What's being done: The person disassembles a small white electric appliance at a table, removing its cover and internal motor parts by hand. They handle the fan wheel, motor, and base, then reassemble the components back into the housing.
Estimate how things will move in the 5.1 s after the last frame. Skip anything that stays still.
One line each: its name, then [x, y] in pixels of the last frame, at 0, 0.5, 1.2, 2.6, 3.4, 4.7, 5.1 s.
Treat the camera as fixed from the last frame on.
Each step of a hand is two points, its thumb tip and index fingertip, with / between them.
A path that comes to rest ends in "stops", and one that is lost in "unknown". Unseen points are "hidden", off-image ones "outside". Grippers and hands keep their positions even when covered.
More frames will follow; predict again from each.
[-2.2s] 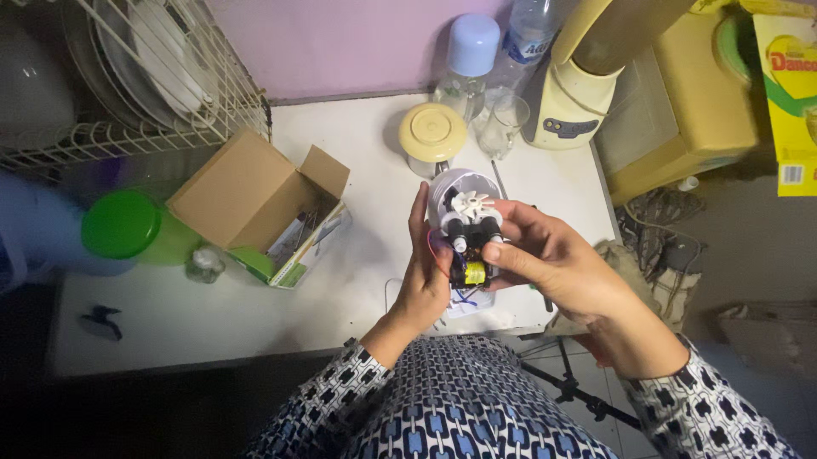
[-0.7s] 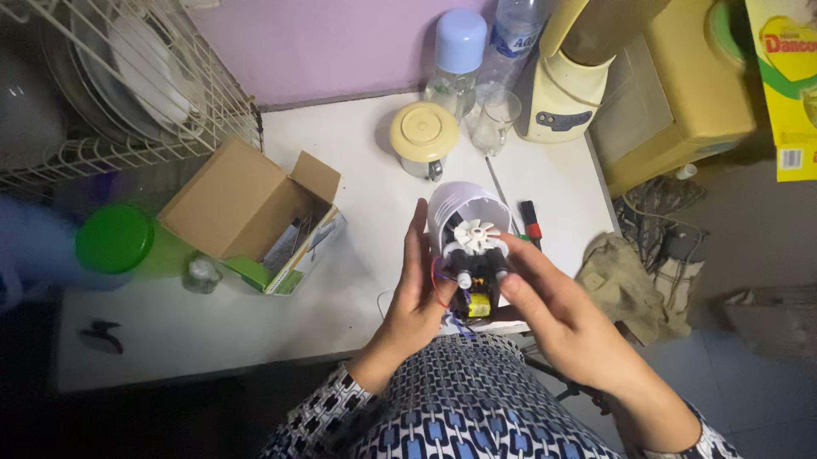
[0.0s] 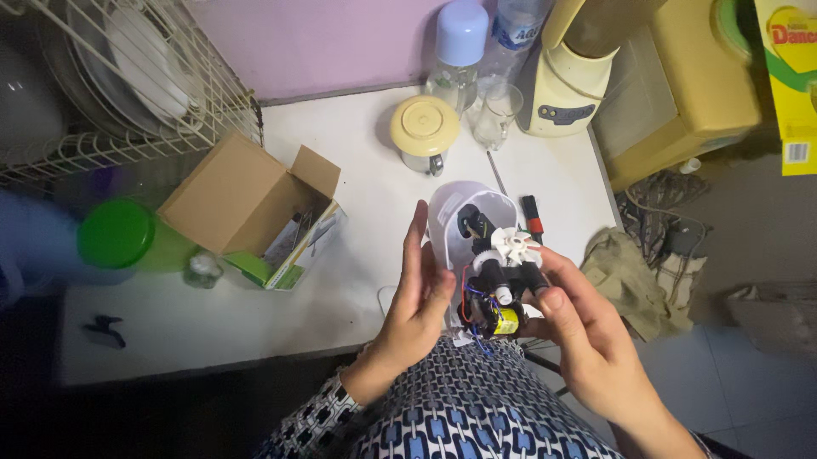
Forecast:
white hand mixer housing: [465, 247] [475, 246] [456, 264] [461, 273] [469, 280] [464, 312] [463, 310]
motor assembly with white fan wheel: [503, 283] [506, 277] [470, 279] [470, 277] [475, 280] [455, 310] [458, 309]
left hand: [451, 272]/[417, 208] [473, 290]/[426, 205] [451, 286]/[406, 227] [456, 286]/[432, 234] [411, 301]/[422, 226] [440, 341]/[458, 252] [452, 332]/[445, 241]
right hand: [549, 292]/[523, 255] [547, 290]/[526, 248] [491, 275]/[487, 249] [479, 284]/[485, 241] [486, 291]/[503, 262] [501, 275]/[500, 269] [521, 264]/[525, 228]

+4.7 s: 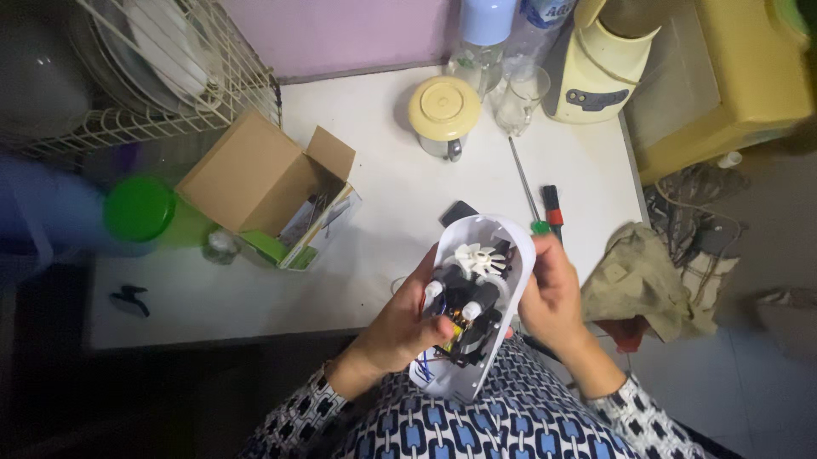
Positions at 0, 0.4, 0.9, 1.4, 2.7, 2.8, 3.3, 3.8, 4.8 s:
white hand mixer housing: [475, 301] [473, 300] [494, 280] [489, 278] [532, 238] [539, 237] [553, 263] [558, 267] [483, 276]
motor assembly with white fan wheel: [465, 300] [468, 298] [494, 308] [500, 295] [565, 271] [569, 277] hidden hidden [508, 270]
left hand: [446, 330]/[471, 240] [460, 322]/[459, 228] [509, 360]/[468, 227] [521, 350]/[458, 232] [478, 212]/[469, 193] [505, 213]/[503, 183] [496, 240]/[497, 223] [493, 252]/[495, 235] [440, 227]/[498, 223]
right hand: [515, 265]/[515, 259] [536, 255]/[543, 219] [507, 334]/[516, 262] [497, 318]/[513, 255] [574, 217]/[558, 181] [591, 232]/[571, 185] [589, 237]/[579, 210] [578, 254]/[569, 214] [499, 290]/[517, 249]

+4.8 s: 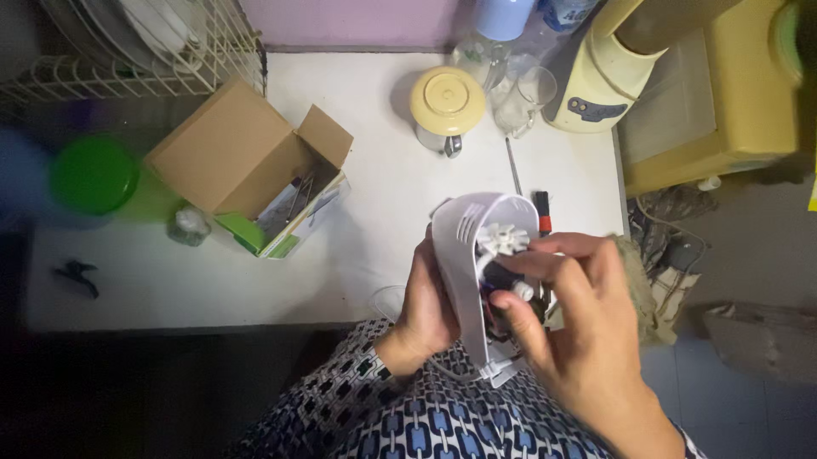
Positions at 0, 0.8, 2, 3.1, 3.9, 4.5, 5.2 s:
white hand mixer housing: [472, 278] [470, 289] [464, 284] [468, 284] [457, 272] [455, 285] [459, 286]
motor assembly with white fan wheel: [508, 278] [512, 288] [509, 289] [513, 299] [492, 283] [495, 288] [500, 295]
left hand: [432, 225]/[492, 226] [427, 235]/[479, 228] [430, 213]/[500, 222] [431, 235]/[462, 231] [434, 226]/[469, 232] [478, 266]/[465, 226] [490, 282]/[464, 229]
right hand: [496, 298]/[519, 258] [502, 297]/[513, 261] [488, 311]/[532, 235] [456, 343]/[499, 253] [454, 291]/[488, 252] [455, 312]/[500, 227] [465, 308]/[504, 253]

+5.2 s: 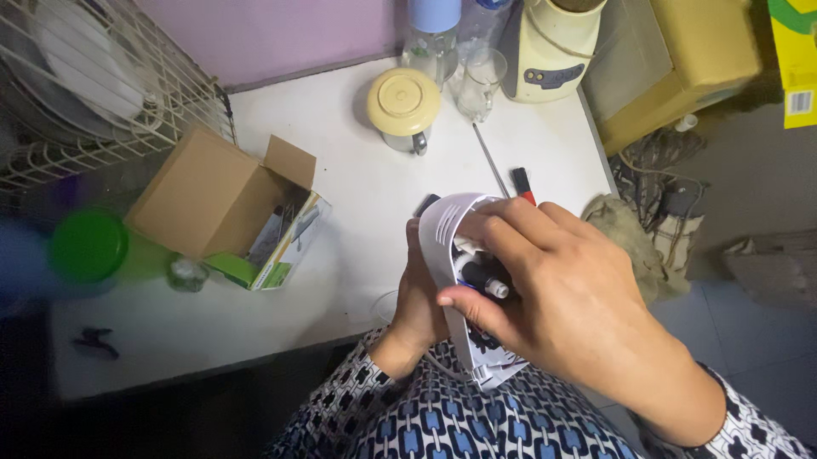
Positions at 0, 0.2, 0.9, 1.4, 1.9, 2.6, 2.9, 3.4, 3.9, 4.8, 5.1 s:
white hand mixer housing: [454, 278] [461, 269] [522, 243] [477, 248] [463, 250] [455, 238] [456, 236] [451, 230] [445, 229] [433, 223] [432, 221]
motor assembly with white fan wheel: [483, 280] [493, 269] [501, 254] [506, 246] [466, 244] [452, 233] [451, 229] [446, 224] [452, 222] [450, 206] [451, 206]
left hand: [483, 268]/[448, 221] [408, 220]/[461, 215] [448, 231]/[452, 220] [412, 208]/[479, 197] [397, 203]/[484, 188] [381, 203]/[473, 199] [388, 202]/[471, 192] [381, 201]/[464, 191] [378, 207]/[468, 192] [373, 209]/[461, 198] [373, 211]/[452, 192]
right hand: [452, 300]/[478, 238] [459, 280]/[490, 217] [557, 223]/[542, 190] [471, 216]/[488, 170] [459, 225]/[434, 163] [467, 304]/[454, 226] [467, 294]/[451, 222] [470, 292]/[475, 243] [480, 267]/[479, 249] [454, 266]/[439, 237] [451, 271]/[439, 240]

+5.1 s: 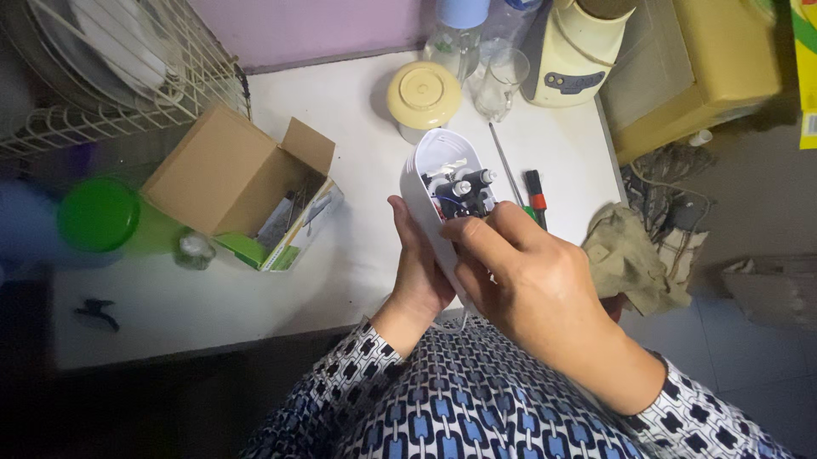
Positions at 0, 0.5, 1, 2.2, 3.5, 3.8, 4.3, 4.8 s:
white hand mixer housing: [442, 217] [442, 219] [448, 221] [447, 209] [447, 177] [449, 182] [442, 177] [435, 173]
motor assembly with white fan wheel: [462, 203] [457, 206] [458, 215] [453, 204] [447, 170] [449, 175] [442, 169] [435, 165]
left hand: [385, 202]/[464, 190] [383, 204]/[463, 190] [379, 197]/[470, 190] [378, 194]/[456, 182] [367, 215]/[452, 167] [374, 218]/[454, 174] [372, 217]/[450, 166] [363, 213]/[446, 168]
right hand: [462, 265]/[453, 234] [466, 268]/[451, 237] [484, 267]/[465, 248] [492, 282]/[500, 222] [513, 235]/[520, 223] [514, 230]/[529, 218] [515, 214]/[534, 207] [510, 226]/[517, 199]

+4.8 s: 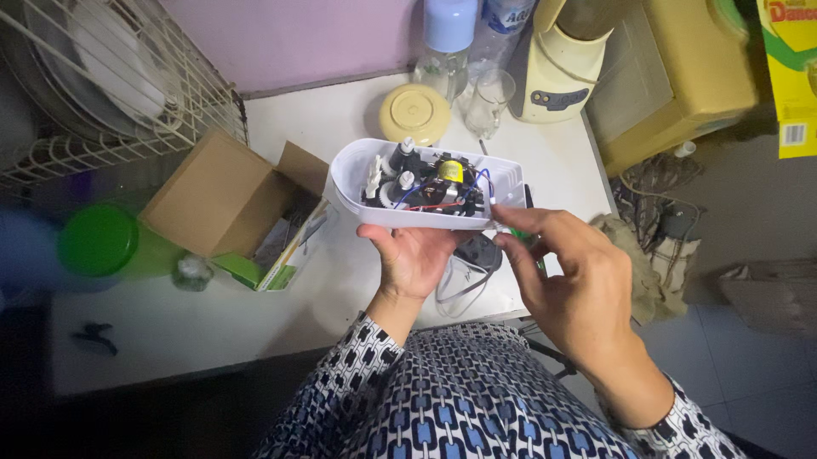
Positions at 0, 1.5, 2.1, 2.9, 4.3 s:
white hand mixer housing: [428, 190] [438, 193] [406, 195] [407, 237] [433, 243]
motor assembly with white fan wheel: [428, 182] [439, 179] [404, 191] [403, 233] [436, 235]
black oval base cover: [480, 252] [480, 252] [480, 252] [536, 166] [468, 222]
left hand: [358, 231]/[438, 185] [368, 221]/[437, 177] [339, 216]/[399, 177] [344, 215]/[402, 196] [381, 225]/[448, 205]
right hand: [501, 241]/[505, 214] [520, 221]/[510, 210] [529, 168]/[527, 152] [525, 191]/[540, 143] [470, 294]/[484, 192]

